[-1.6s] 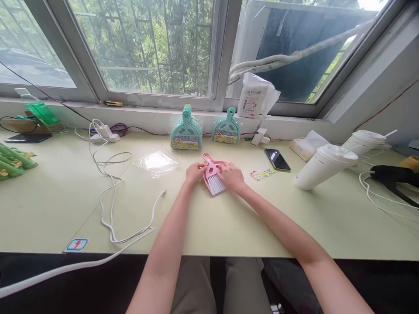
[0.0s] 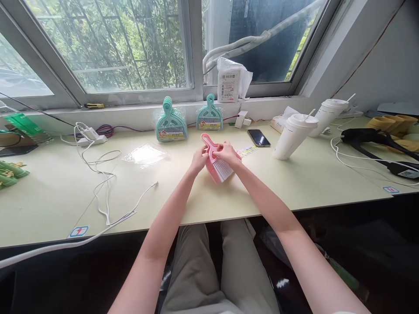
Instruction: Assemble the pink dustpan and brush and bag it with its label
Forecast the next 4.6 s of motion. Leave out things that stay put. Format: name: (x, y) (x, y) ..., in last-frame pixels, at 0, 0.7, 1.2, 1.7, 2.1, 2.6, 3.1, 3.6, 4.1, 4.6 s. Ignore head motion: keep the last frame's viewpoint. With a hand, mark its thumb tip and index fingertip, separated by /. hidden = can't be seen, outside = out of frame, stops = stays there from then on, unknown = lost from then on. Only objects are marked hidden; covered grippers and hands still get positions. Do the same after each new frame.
pink dustpan: (214, 164) (212, 165) (210, 166) (193, 165) (199, 168) (193, 165) (192, 165) (193, 164) (192, 166) (207, 164)
pink brush with white bristles: (218, 161) (216, 161) (215, 161) (253, 138) (236, 163) (231, 163) (230, 162) (232, 164) (222, 166) (211, 171)
right hand: (215, 154)/(218, 153) (212, 154)/(216, 154) (212, 154)/(215, 153) (244, 126)/(242, 129) (232, 155)/(233, 155) (233, 151)/(230, 152) (232, 152)/(231, 153) (229, 159)/(229, 156) (217, 158)/(222, 157) (210, 163)/(210, 163)

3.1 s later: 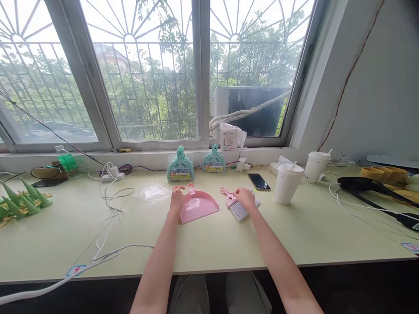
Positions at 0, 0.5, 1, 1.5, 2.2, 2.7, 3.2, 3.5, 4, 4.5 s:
pink dustpan: (198, 204) (199, 204) (198, 205) (212, 204) (218, 210) (220, 210) (222, 211) stops
pink brush with white bristles: (234, 204) (236, 206) (226, 207) (215, 212) (219, 211) (220, 211) (220, 212) (221, 211) stops
left hand: (180, 196)/(186, 191) (181, 196)/(186, 193) (181, 196)/(186, 194) (198, 201)/(202, 203) (201, 200)/(201, 197) (199, 200)/(201, 197) (203, 199)/(205, 197) (196, 194)/(196, 190) (198, 194)/(202, 190) (206, 197)/(212, 195)
right hand: (235, 194)/(235, 195) (233, 201)/(233, 198) (221, 198)/(225, 198) (215, 204)/(215, 204) (215, 204)/(213, 197) (216, 204)/(213, 197) (215, 203)/(212, 198) (215, 203)/(212, 198) (217, 204)/(213, 198) (216, 202)/(212, 194)

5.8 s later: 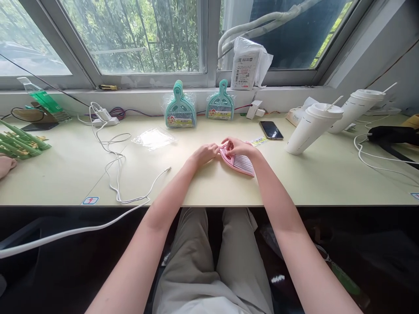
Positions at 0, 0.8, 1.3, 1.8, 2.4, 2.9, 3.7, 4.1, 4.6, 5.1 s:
pink dustpan: (236, 159) (234, 159) (231, 158) (228, 146) (197, 134) (198, 135) (206, 135) (207, 133) (209, 133) (213, 136)
pink brush with white bristles: (236, 160) (235, 159) (232, 159) (226, 144) (197, 134) (198, 135) (205, 135) (205, 133) (207, 132) (211, 135)
colorful paper label: (258, 142) (258, 142) (258, 142) (258, 142) (235, 140) (213, 150) (223, 127) (214, 139) (217, 137) (220, 138)
left hand: (213, 151)/(215, 152) (216, 153)/(220, 152) (215, 151)/(219, 151) (226, 137)/(228, 132) (195, 135)/(191, 129) (195, 135)/(190, 130) (203, 132)/(201, 126) (208, 139)/(204, 127) (209, 140)/(205, 129) unknown
right hand: (226, 155)/(221, 145) (224, 156)/(218, 146) (224, 153)/(218, 142) (223, 136)/(227, 124) (225, 149)/(221, 145) (215, 152)/(213, 148) (226, 130)/(226, 123) (212, 140)/(217, 131) (217, 137)/(220, 132) (220, 141)/(226, 134)

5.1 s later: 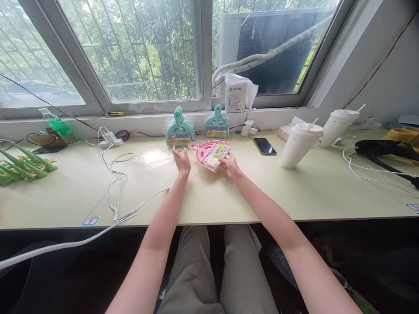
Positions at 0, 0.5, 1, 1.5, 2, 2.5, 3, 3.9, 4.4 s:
pink dustpan: (211, 154) (216, 152) (214, 153) (213, 158) (215, 153) (217, 144) (216, 143) (226, 141) (216, 142)
pink brush with white bristles: (209, 154) (214, 151) (212, 152) (211, 157) (213, 152) (216, 143) (215, 143) (225, 141) (216, 141)
colorful paper label: (217, 156) (222, 155) (220, 154) (219, 158) (220, 155) (224, 148) (221, 150) (231, 147) (223, 150)
clear plastic bag: (155, 158) (173, 160) (179, 161) (181, 153) (192, 147) (201, 136) (210, 138) (224, 139) (215, 141)
right hand: (219, 159)/(224, 152) (223, 158)/(228, 151) (222, 158)/(225, 151) (221, 160)/(224, 152) (222, 158)/(225, 151) (224, 153)/(229, 148) (220, 152)/(228, 148) (229, 152)/(237, 149) (223, 151)/(229, 148)

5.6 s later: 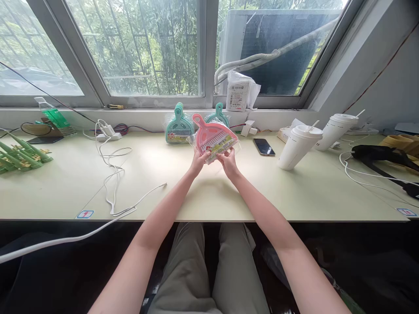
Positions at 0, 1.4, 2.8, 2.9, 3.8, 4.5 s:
pink dustpan: (213, 139) (197, 139) (217, 142) (215, 143) (216, 124) (216, 122)
pink brush with white bristles: (212, 138) (196, 138) (217, 142) (215, 143) (216, 124) (216, 122)
colorful paper label: (219, 146) (202, 146) (217, 153) (215, 154) (215, 132) (213, 130)
clear plastic bag: (213, 138) (197, 140) (217, 143) (215, 144) (216, 125) (215, 123)
left hand: (213, 152)/(206, 140) (194, 150)/(190, 144) (206, 155)/(204, 151) (202, 154)/(202, 153) (206, 133)/(203, 125) (198, 132)/(196, 121)
right hand: (217, 153)/(226, 146) (227, 152)/(224, 147) (231, 151)/(230, 147) (230, 152)/(229, 149) (224, 129)/(229, 122) (221, 128)/(223, 118)

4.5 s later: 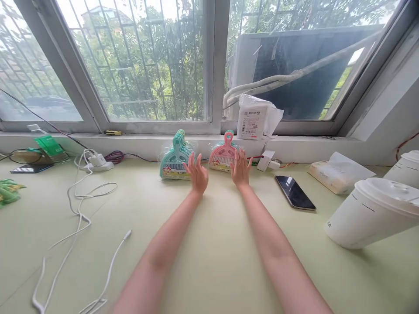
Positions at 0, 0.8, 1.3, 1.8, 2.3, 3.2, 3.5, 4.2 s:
pink dustpan: (225, 155) (226, 161) (226, 161) (226, 161) (226, 161) (226, 161) (226, 161) (219, 177)
pink brush with white bristles: (225, 154) (226, 158) (226, 158) (226, 158) (226, 158) (226, 158) (226, 158) (220, 175)
colorful paper label: (222, 165) (225, 175) (225, 175) (225, 175) (225, 175) (225, 175) (225, 175) (214, 186)
clear plastic bag: (225, 156) (226, 162) (226, 162) (226, 162) (226, 162) (226, 162) (226, 162) (219, 178)
teal dustpan and brush set: (177, 162) (192, 183) (211, 201) (221, 206) (214, 216) (232, 209) (224, 221) (215, 241)
clear plastic bag: (177, 163) (192, 183) (211, 201) (219, 202) (198, 199) (154, 202) (151, 206) (151, 206)
left hand: (201, 168)/(200, 155) (186, 189)/(183, 185) (206, 214)/(205, 200) (201, 204)/(204, 211) (175, 191)/(173, 184) (173, 205)/(159, 185) (192, 205)/(193, 199) (188, 198)/(194, 196)
right hand: (232, 162)/(236, 150) (219, 192)/(213, 188) (228, 209)/(227, 216) (234, 210)/(242, 203) (228, 217)/(232, 206) (249, 213)/(251, 205) (243, 223)/(240, 215) (219, 200)/(214, 185)

